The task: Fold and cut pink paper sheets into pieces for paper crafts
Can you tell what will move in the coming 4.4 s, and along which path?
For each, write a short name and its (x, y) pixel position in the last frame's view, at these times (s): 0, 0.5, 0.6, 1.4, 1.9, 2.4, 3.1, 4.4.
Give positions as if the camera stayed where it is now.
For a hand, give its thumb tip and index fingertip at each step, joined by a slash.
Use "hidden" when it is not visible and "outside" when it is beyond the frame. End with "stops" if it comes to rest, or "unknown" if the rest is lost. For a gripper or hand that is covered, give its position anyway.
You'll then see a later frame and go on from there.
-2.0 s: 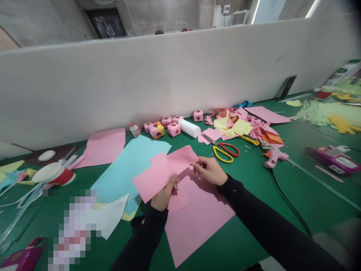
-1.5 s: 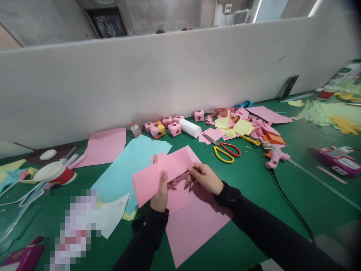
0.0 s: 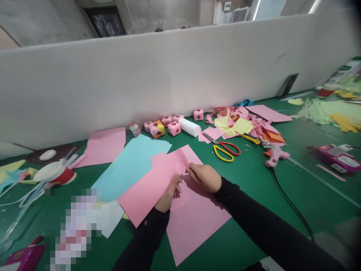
folded pink paper sheet: (155, 184) (155, 185) (155, 185) (151, 183) (153, 180) (151, 182) (154, 179) (160, 173)

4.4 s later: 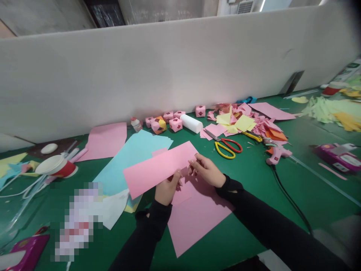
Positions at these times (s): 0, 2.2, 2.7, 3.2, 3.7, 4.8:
folded pink paper sheet: (161, 168) (200, 160) (179, 152) (181, 153) (182, 157) (166, 157)
left hand: (180, 168)/(181, 182) (178, 170)/(179, 179) (162, 163)/(164, 168) (162, 163)/(165, 166) (172, 167)/(173, 170) (165, 166)/(168, 172)
right hand: (189, 160)/(194, 166) (186, 172)/(190, 180) (192, 163)/(193, 167) (190, 166)/(189, 169) (189, 168)/(191, 175) (197, 158)/(197, 161)

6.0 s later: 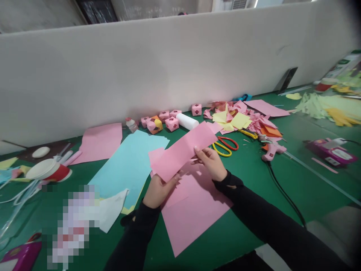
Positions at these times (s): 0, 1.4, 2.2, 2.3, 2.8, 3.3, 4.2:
folded pink paper sheet: (184, 151) (176, 184) (157, 176) (158, 176) (171, 176) (162, 175) (155, 165)
left hand: (179, 175)/(179, 172) (171, 163)/(171, 161) (148, 158)/(147, 158) (149, 158)/(148, 158) (169, 164)/(167, 164) (163, 162)/(160, 162) (161, 161)/(162, 157)
right hand: (194, 149)/(193, 158) (179, 169)/(175, 176) (178, 175)/(174, 180) (177, 175)/(172, 177) (179, 168)/(173, 172) (177, 175)/(173, 183) (176, 176)/(172, 181)

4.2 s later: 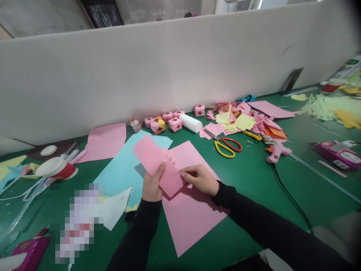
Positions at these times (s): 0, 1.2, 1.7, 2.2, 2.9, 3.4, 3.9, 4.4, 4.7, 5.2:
folded pink paper sheet: (159, 165) (152, 164) (148, 162) (149, 163) (161, 164) (158, 157) (166, 155) stops
left hand: (166, 161)/(166, 157) (160, 160)/(160, 157) (161, 158)/(161, 158) (159, 161)/(160, 158) (176, 165)/(175, 158) (175, 164)/(173, 158) (172, 163)/(169, 157) (173, 173)/(168, 179) (178, 172)/(175, 168) (175, 169)/(172, 173)
right hand: (180, 176)/(176, 181) (178, 175)/(178, 179) (178, 178)/(179, 181) (182, 169)/(179, 160) (178, 175)/(178, 160) (175, 186)/(177, 168) (180, 171)/(179, 166) (192, 160)/(191, 153) (194, 159)/(192, 148) (178, 175)/(186, 150)

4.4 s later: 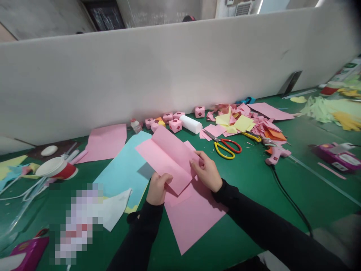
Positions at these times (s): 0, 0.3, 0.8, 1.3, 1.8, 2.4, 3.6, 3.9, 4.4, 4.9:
folded pink paper sheet: (168, 157) (167, 158) (167, 158) (165, 155) (164, 155) (164, 162) (176, 163) stops
left hand: (172, 174)/(168, 180) (178, 173)/(175, 169) (175, 170)/(172, 174) (174, 168)/(171, 170) (174, 166)/(172, 165) (177, 167)/(175, 163) (175, 173)/(175, 171) (176, 174)/(176, 171) (175, 176)/(180, 174) (176, 176)/(180, 175)
right hand: (192, 161)/(190, 154) (194, 160)/(192, 149) (178, 176)/(185, 150) (178, 179)/(185, 150) (179, 175)/(183, 151) (180, 176)/(181, 155) (182, 171)/(180, 165) (183, 169)/(181, 168) (184, 170)/(183, 169) (184, 172)/(183, 171)

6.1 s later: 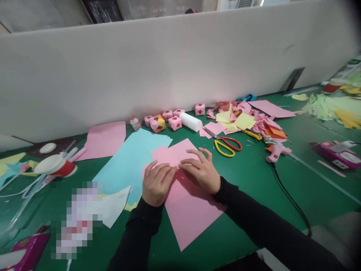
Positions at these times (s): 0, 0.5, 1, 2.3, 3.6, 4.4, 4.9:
folded pink paper sheet: (173, 163) (172, 162) (162, 167) (163, 163) (173, 161) stops
left hand: (173, 172)/(178, 169) (170, 171)/(175, 168) (163, 167)/(165, 165) (168, 170)/(174, 169) (166, 169)/(169, 168) (166, 168)/(167, 160) (160, 166)/(161, 166)
right hand: (183, 168)/(179, 168) (187, 165)/(182, 163) (200, 150)/(198, 148) (192, 162)/(189, 163) (199, 153)/(194, 155) (194, 158)/(190, 157) (197, 156)/(193, 155)

